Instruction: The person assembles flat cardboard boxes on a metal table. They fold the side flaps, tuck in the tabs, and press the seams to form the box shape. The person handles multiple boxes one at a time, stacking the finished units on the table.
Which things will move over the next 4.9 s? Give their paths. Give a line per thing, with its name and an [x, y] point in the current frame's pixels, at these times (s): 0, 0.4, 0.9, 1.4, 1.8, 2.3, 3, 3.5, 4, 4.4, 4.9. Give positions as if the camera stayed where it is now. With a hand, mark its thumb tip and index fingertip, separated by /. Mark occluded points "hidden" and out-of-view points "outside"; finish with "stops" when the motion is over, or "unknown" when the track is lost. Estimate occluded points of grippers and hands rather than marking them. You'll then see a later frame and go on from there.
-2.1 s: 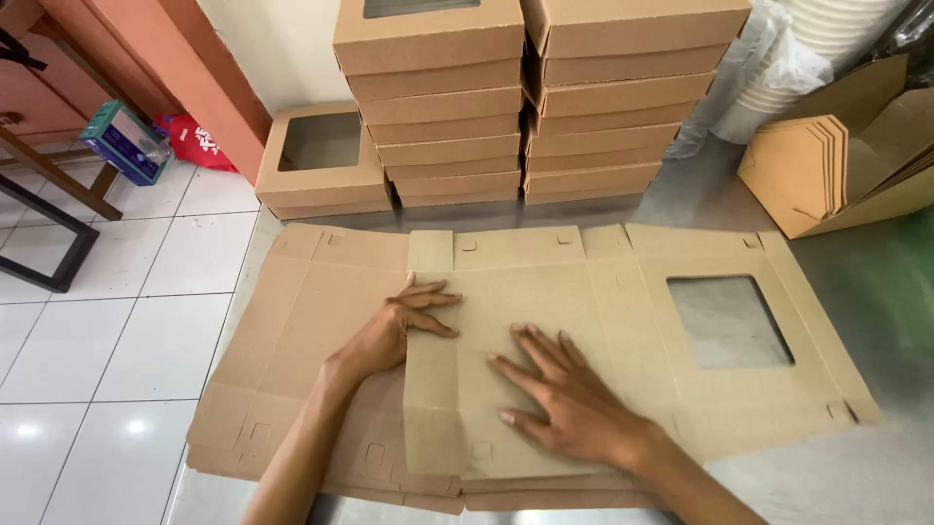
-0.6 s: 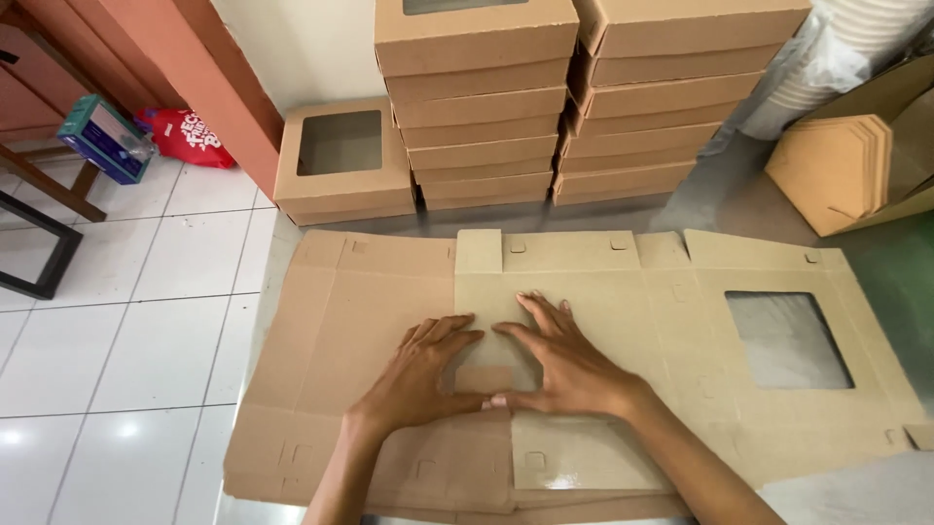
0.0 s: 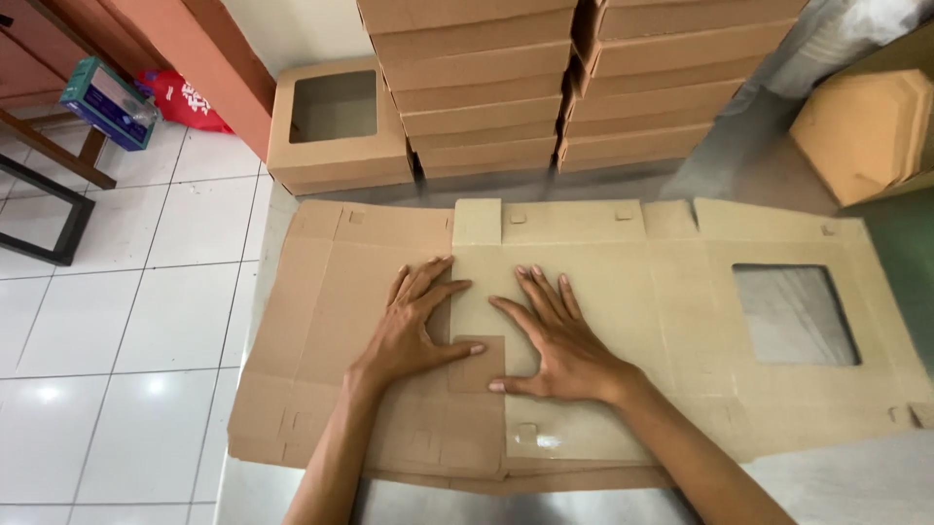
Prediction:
flat cardboard box blank with window: [668, 328] [685, 336] [687, 333] [681, 337] [681, 334] [685, 330] [685, 331] [683, 330] [688, 331] stops
left hand: [477, 355]/[472, 285] [481, 358]/[477, 286] [487, 363]/[476, 281] [482, 365]/[478, 298] [483, 365]/[479, 298] [484, 363]/[480, 299] [484, 364]/[481, 301] [485, 367]/[481, 299] [484, 360]/[482, 299] [484, 280]/[466, 219] [484, 274]/[483, 208]
right hand: [490, 395]/[492, 304] [495, 399]/[493, 307] [507, 408]/[494, 308] [511, 412]/[501, 316] [510, 410]/[500, 317] [490, 409]/[493, 310] [486, 411]/[496, 309] [502, 414]/[501, 317] [473, 409]/[496, 309] [474, 410]/[497, 312] [509, 413]/[507, 316]

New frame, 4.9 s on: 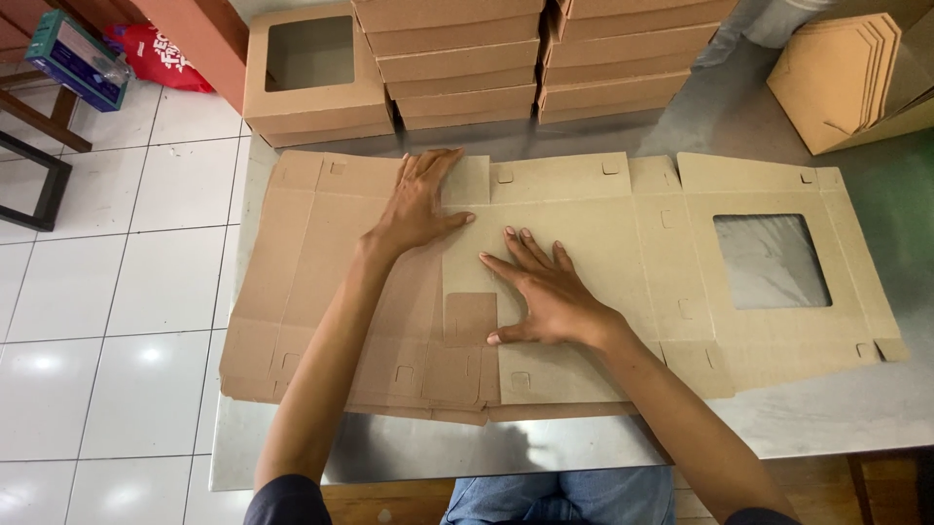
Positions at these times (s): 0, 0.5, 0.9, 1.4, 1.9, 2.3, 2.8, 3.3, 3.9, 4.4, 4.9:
left hand: [465, 221]/[463, 155] [470, 280]/[470, 248] [473, 283]/[470, 251] [471, 283]/[464, 256] [472, 279]/[471, 247] [471, 279]/[469, 250] [473, 282]/[464, 258] [473, 279]/[471, 245] [471, 282]/[467, 258] [473, 282]/[471, 254] [478, 282]/[476, 248]
right hand: [486, 346]/[486, 259] [457, 341]/[478, 255] [478, 283]/[494, 238] [448, 240]/[451, 215] [476, 241]/[486, 211] [457, 241]/[460, 213] [440, 232]/[443, 211] [484, 228]/[487, 211] [446, 236]/[448, 214] [454, 231]/[455, 214] [474, 233]/[473, 214]

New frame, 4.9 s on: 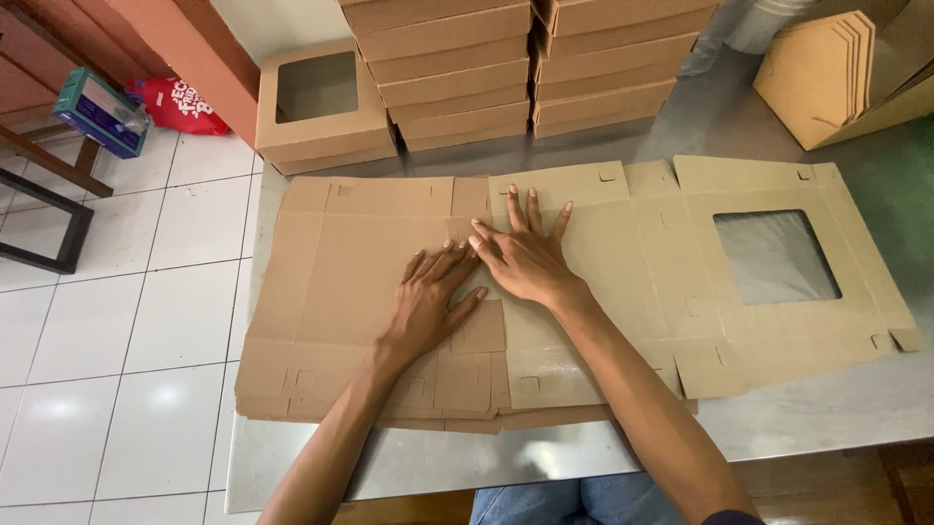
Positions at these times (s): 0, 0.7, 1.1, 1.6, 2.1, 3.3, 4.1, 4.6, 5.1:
flat cardboard box blank with window: [665, 277] [668, 284] [668, 284] [662, 273] [661, 279] [679, 277] [668, 300] stops
left hand: [484, 291]/[481, 257] [475, 360]/[488, 332] [471, 387]/[475, 368] [474, 382]/[460, 347] [471, 395]/[452, 347] [537, 362]/[541, 329] [522, 346]/[507, 270] stops
right hand: [478, 242]/[477, 227] [467, 258]/[460, 225] [465, 193]/[489, 166] [428, 208]/[468, 174] [455, 183]/[474, 178] [526, 247]/[510, 232] [529, 230]/[526, 180] [508, 239]/[533, 178] [488, 242]/[526, 177]

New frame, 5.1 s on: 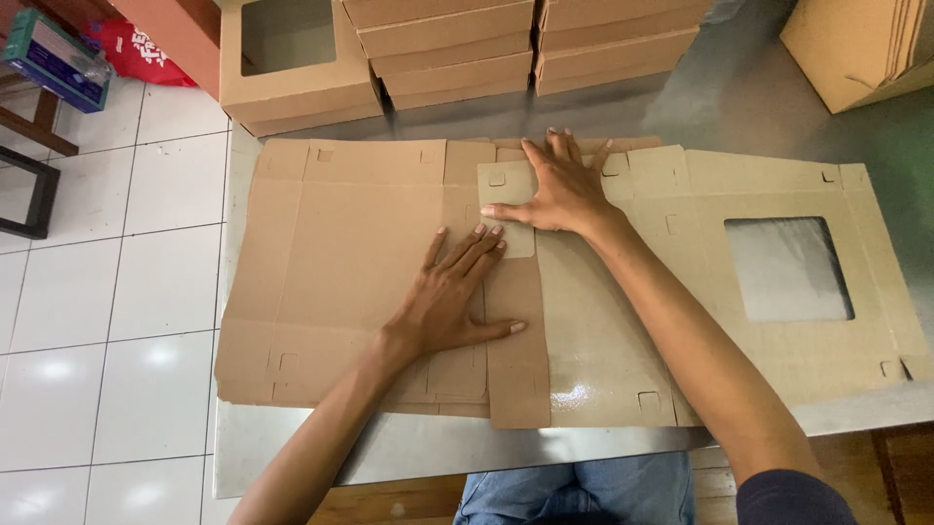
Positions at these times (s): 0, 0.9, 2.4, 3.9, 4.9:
flat cardboard box blank with window: [683, 286] [687, 288] [693, 298] [710, 301] [701, 290]
left hand: [518, 330]/[505, 249] [521, 332]/[506, 251] [524, 333]/[509, 252] [523, 339]/[531, 303] [527, 301]/[511, 287]
right hand: [483, 217]/[526, 143] [502, 223]/[527, 149] [515, 212]/[532, 151] [561, 276]/[558, 239] [533, 350]/[544, 264]

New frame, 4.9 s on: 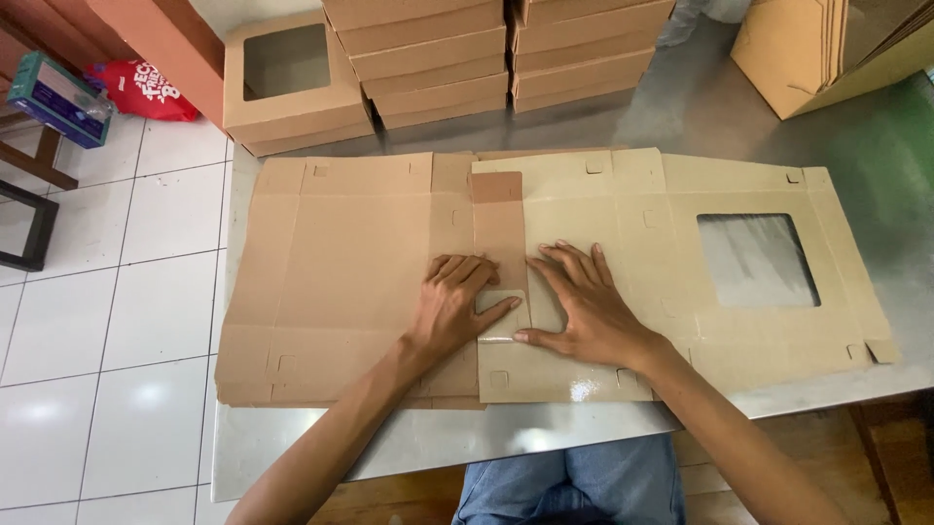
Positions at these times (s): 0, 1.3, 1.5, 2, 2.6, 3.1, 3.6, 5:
flat cardboard box blank with window: [668, 277] [668, 275] [668, 277] [669, 276] [673, 282] [698, 298] [685, 287] [596, 278]
left hand: [512, 298]/[496, 285] [512, 297]/[493, 289] [513, 298]/[494, 288] [507, 298]/[493, 289] [509, 298]/[494, 289] [522, 321]/[490, 387] [497, 221]/[460, 160] [368, 199]/[354, 89]
right hand: [518, 341]/[526, 262] [524, 337]/[530, 261] [521, 337]/[530, 257] [495, 341]/[516, 254] [503, 340]/[521, 264] [540, 352]/[526, 345] [469, 394]/[466, 366] [623, 292]/[633, 239]

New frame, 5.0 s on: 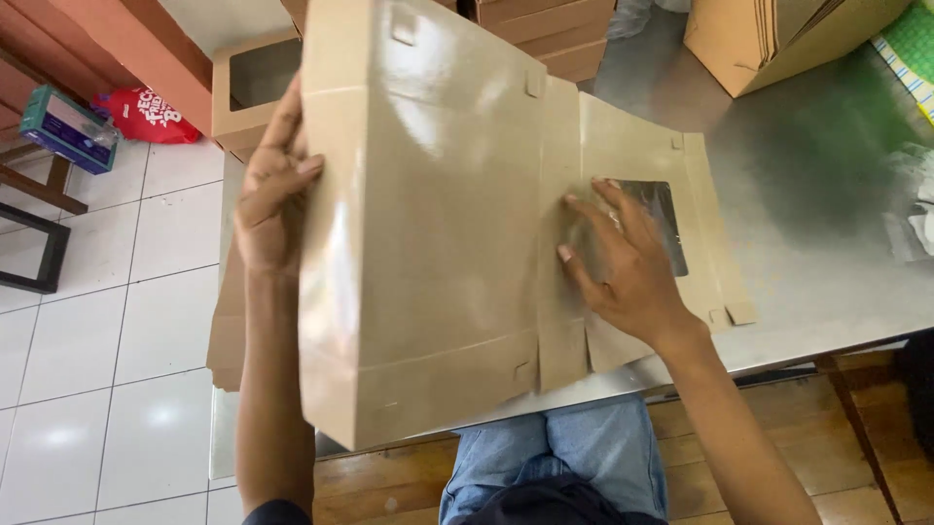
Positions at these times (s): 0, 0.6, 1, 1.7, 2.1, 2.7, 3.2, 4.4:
flat cardboard box blank with window: [533, 233] [447, 261] [523, 251] [542, 260] [542, 258] [539, 255] [540, 257] [544, 261]
left hand: [319, 168]/[306, 77] [325, 192]/[298, 183] [481, 278]/[473, 209] [459, 253]/[469, 214] [458, 243]/[445, 207] [486, 367]/[465, 309] [486, 342]/[463, 292] [487, 313]/[463, 273]
right hand: [566, 249]/[569, 200] [466, 282]/[455, 249] [500, 279]/[489, 246] [496, 288]/[497, 229] [487, 288]/[487, 236] stops

